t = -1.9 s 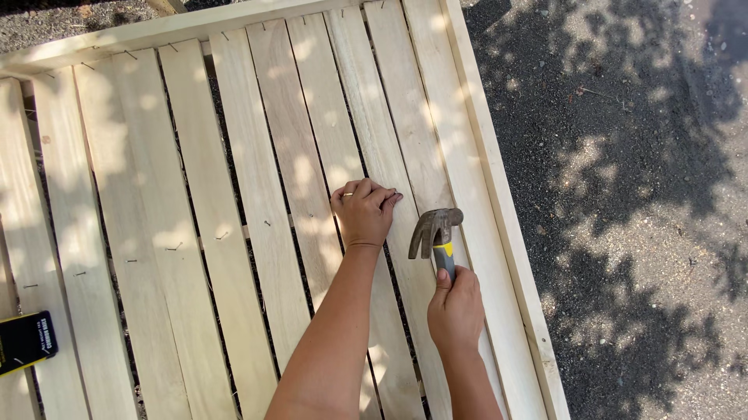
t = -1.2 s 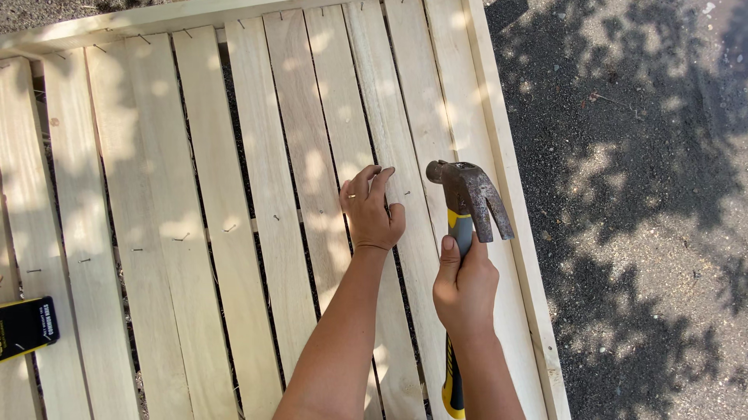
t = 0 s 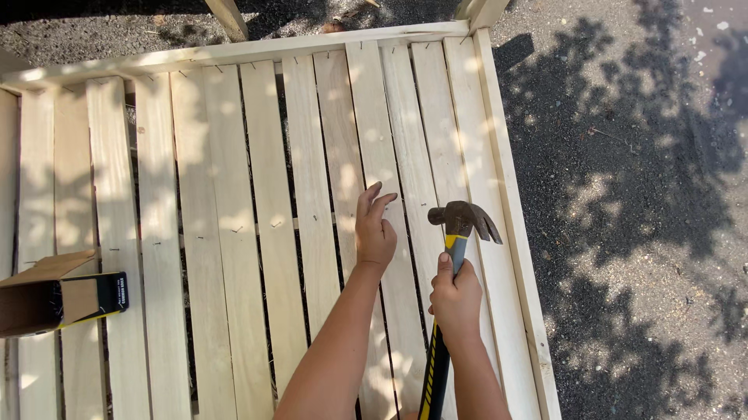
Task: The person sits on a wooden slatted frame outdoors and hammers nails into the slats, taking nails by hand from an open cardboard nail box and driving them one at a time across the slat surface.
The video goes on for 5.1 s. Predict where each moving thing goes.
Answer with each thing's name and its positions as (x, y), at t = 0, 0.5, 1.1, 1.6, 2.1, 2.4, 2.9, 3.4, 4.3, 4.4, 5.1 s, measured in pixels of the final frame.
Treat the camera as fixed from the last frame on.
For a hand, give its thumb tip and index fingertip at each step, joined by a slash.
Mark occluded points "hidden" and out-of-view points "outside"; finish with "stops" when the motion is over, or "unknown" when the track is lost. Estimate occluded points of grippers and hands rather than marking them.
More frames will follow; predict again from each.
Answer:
claw hammer with yellow and grey handle: (455, 251) (267, 251) (163, 272) (130, 258) (158, 253) (232, 261) (398, 304) (363, 315) (371, 313) (372, 314) (403, 238)
thin metal nail: hidden hidden hidden hidden (8, 305) (120, 300) (272, 241) (353, 225) (370, 222) (368, 225) (365, 208)
left hand: (378, 221)/(394, 195) (50, 263)/(59, 255) (81, 247)/(86, 252) (60, 257)/(57, 266) (116, 293)/(118, 293) (206, 285)/(212, 284) (308, 233)/(308, 231) (368, 216)/(365, 215) (378, 213)/(375, 214) stops
right hand: (438, 258)/(440, 275) (252, 274)/(260, 277) (150, 297)/(164, 295) (116, 283)/(130, 282) (129, 274)/(147, 274) (209, 277)/(221, 280) (386, 310)/(402, 307) (355, 322)/(375, 315) (361, 320)/(382, 313) (364, 321)/(383, 315) (393, 245)/(406, 249)

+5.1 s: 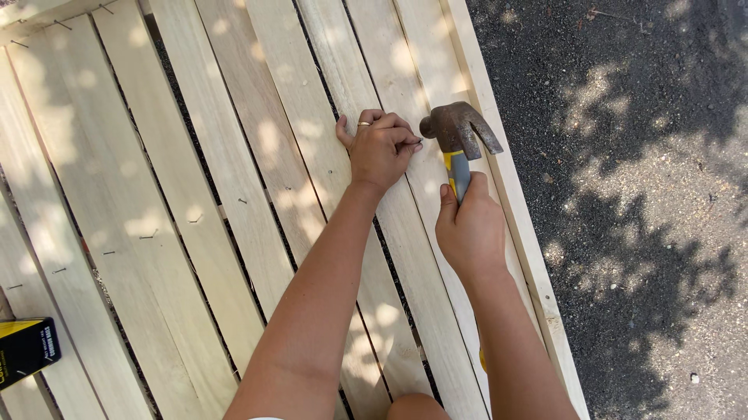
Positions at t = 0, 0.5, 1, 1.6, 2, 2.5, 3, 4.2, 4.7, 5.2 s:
claw hammer with yellow and grey handle: (458, 175) (476, 198) (449, 204) (461, 186) (358, 201) (45, 304) (84, 312) (31, 335) (381, 242) (406, 276)
thin metal nail: (418, 142) (403, 131) stops
thin metal nail: hidden hidden hidden hidden hidden hidden hidden outside (253, 228) (370, 151)
pale wooden slat: (479, 169) (479, 169) (479, 169) (479, 169) (479, 169) (479, 169) (479, 169) (479, 169) (479, 169) (463, 168)
left hand: (417, 147)/(414, 148) (425, 216)/(417, 185) (422, 227)/(417, 199) (425, 221)/(421, 192) (330, 205)/(332, 188) (40, 281)/(43, 280) (42, 268)/(45, 275) outside (250, 229)/(259, 225) (371, 153)/(365, 156)
right hand: (447, 186)/(462, 188) (458, 204)/(464, 218) (432, 210)/(451, 204) (447, 197)/(460, 204) (359, 214)/(374, 217) (113, 304)/(133, 293) (136, 317)/(152, 311) (96, 339)/(113, 323) (387, 252)/(404, 239) (424, 212)/(453, 186)

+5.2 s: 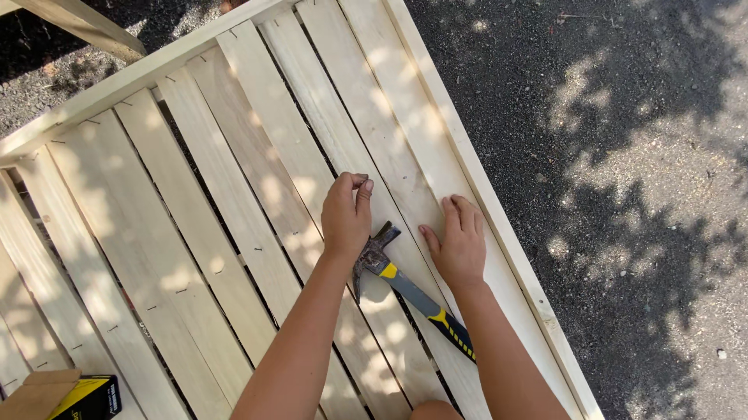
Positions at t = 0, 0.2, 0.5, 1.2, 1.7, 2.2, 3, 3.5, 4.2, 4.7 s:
thin metal nail: (366, 180) (330, 164) (344, 168) (321, 147) (433, 127) (442, 149) (448, 158) (448, 144) (424, 101) (429, 91)
pale wooden slat: (450, 187) (449, 184) (448, 176) (439, 164) (441, 178) (435, 198) (452, 184) (447, 181) (442, 178) (446, 173)
left hand: (367, 182)/(362, 185) (336, 171)/(330, 177) (349, 175)/(343, 179) (338, 155)/(335, 165) (422, 145)/(416, 145) (413, 165)/(410, 161) (429, 194)/(429, 190) (424, 178)/(425, 178) (407, 138)/(404, 135) (411, 111)/(409, 110)
right hand: (424, 227)/(446, 200) (436, 214)/(454, 188) (443, 214)/(451, 199) (409, 191)/(419, 200) (391, 212)/(398, 215) (376, 231)/(380, 226) (400, 238)/(405, 234) (402, 230)/(406, 225) (389, 255)/(390, 234) (398, 224)/(401, 213)

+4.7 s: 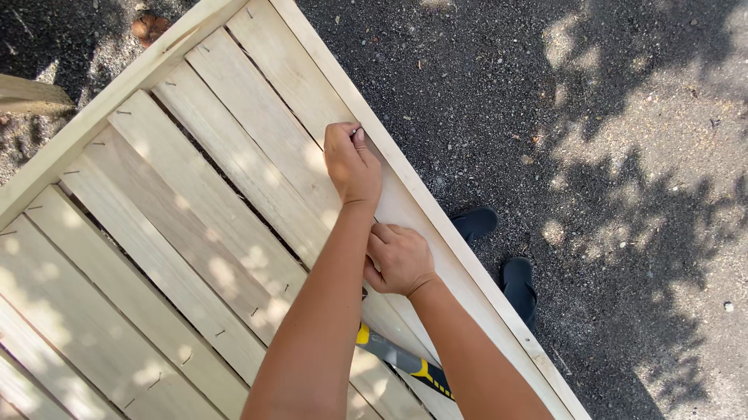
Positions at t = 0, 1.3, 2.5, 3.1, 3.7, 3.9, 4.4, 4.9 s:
claw hammer with yellow and grey handle: (382, 348) (396, 336) (454, 275) (447, 272) (437, 278) (432, 279) (415, 269) (427, 264)
thin metal nail: (356, 132) (391, 191) (396, 199) (374, 193) stops
left hand: (357, 127)/(355, 125) (392, 173)/(389, 177) (403, 184)/(397, 183) (384, 181)/(385, 172) (370, 132)/(342, 93) (371, 141)/(343, 101) (374, 138)/(346, 97) (375, 129)/(348, 89)
right hand: (364, 257)/(365, 245) (392, 327)/(404, 313) (444, 256)/(465, 237) (439, 248)/(460, 229) (434, 276)/(449, 263) (426, 285)/(440, 269) (417, 269)/(431, 264) (430, 261)/(447, 256)

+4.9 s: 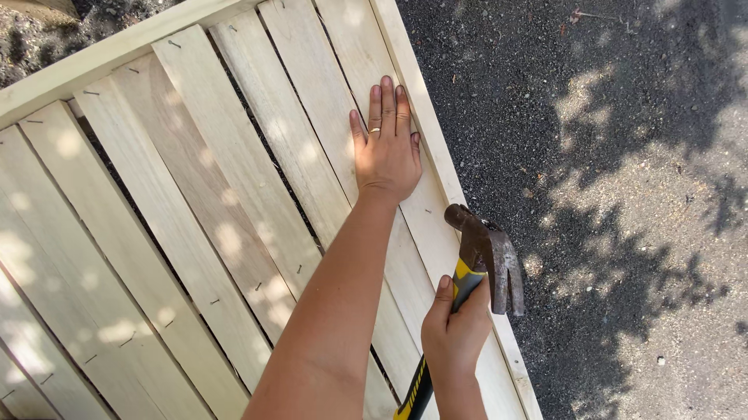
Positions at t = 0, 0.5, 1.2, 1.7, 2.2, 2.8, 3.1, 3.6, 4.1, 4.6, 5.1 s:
claw hammer with yellow and grey handle: (464, 281) (395, 297) (198, 309) (201, 295) (193, 292) (200, 301) (214, 286) (188, 269) (165, 272) (140, 291) (149, 288)
left hand: (412, 135)/(397, 90) (350, 177)/(325, 135) (164, 376)/(124, 388) (167, 364)/(129, 369) (164, 362)/(121, 371) (179, 369)/(136, 379) (181, 366)/(138, 373) (149, 354)/(107, 362) (120, 368)/(83, 373) (114, 374)/(84, 377) outside
right hand: (445, 276)/(461, 274) (381, 306)/(388, 298) (205, 317)/(182, 303) (183, 317)/(175, 306) (168, 320)/(169, 307) (177, 331)/(179, 316) (196, 316)/(198, 298) (168, 300)/(171, 278) (147, 314)/(137, 286) (119, 335)/(106, 302) (129, 337)/(110, 303)

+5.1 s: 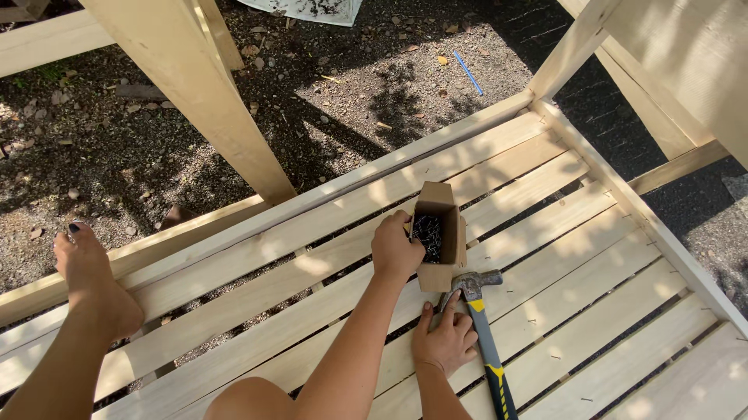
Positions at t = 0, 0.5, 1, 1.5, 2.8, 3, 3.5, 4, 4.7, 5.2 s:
claw hammer with yellow and grey handle: (484, 331) (486, 334) (486, 333) (490, 332) (483, 302) (488, 314) (378, 281) (398, 248) (376, 250) (371, 255)
thin metal nail: hidden hidden hidden hidden (350, 252) (327, 263) (269, 265) (258, 253) (294, 221) (298, 227)
left hand: (414, 237)/(409, 219) (425, 239)/(427, 239) (424, 245)/(425, 244) (430, 246)/(430, 235) (349, 256)/(351, 247) (329, 268)/(329, 261) (273, 264)/(262, 255) (261, 251)/(258, 245) (296, 220)/(294, 223) (297, 223)/(298, 224)
right hand: (427, 305)/(455, 291) (429, 310)/(460, 296) (431, 309)/(461, 296) (433, 306)/(464, 293) (473, 316)/(495, 319) (480, 333)/(499, 334) (380, 301)/(392, 299) (386, 262)/(393, 276) (363, 270)/(377, 263) (359, 277)/(372, 262)

